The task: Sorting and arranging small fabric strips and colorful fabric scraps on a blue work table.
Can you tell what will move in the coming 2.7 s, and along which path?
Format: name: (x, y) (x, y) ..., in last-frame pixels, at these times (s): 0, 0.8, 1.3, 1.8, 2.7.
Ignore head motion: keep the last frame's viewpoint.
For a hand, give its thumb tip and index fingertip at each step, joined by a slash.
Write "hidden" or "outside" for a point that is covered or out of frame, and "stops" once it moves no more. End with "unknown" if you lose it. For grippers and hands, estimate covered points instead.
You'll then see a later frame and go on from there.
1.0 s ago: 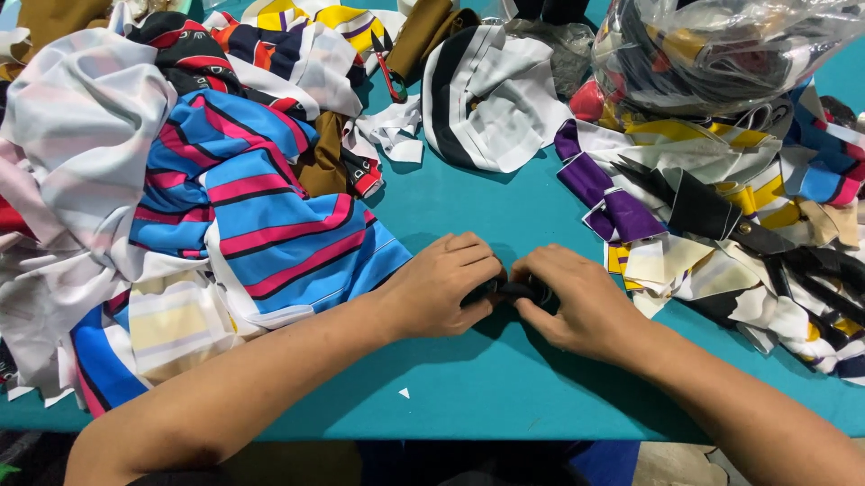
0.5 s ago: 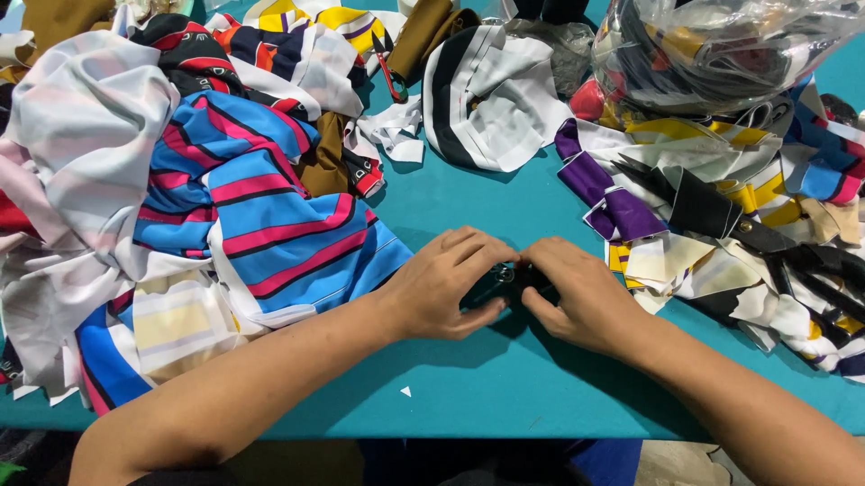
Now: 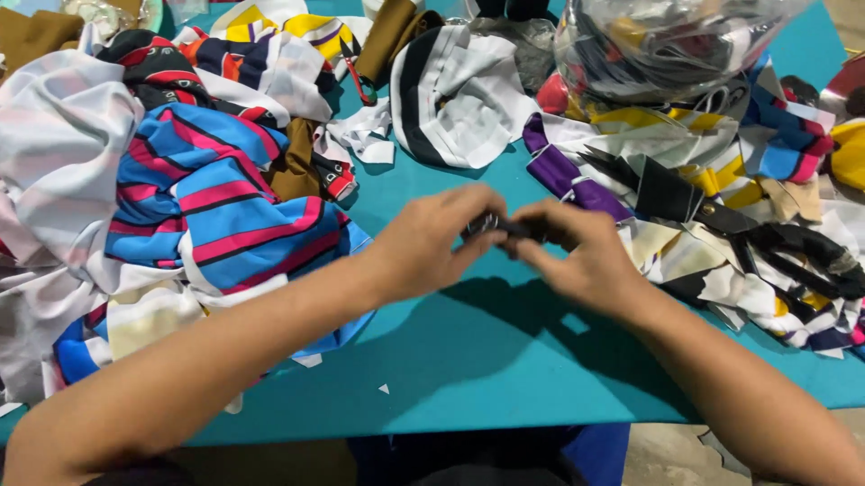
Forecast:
rolled black fabric strip: (503, 228) (685, 127) hidden hidden hidden
left hand: (496, 234)/(502, 216) (542, 190)/(541, 194) (541, 196)/(540, 198) stops
right hand: (513, 246)/(507, 224) (709, 141)/(716, 116) unknown

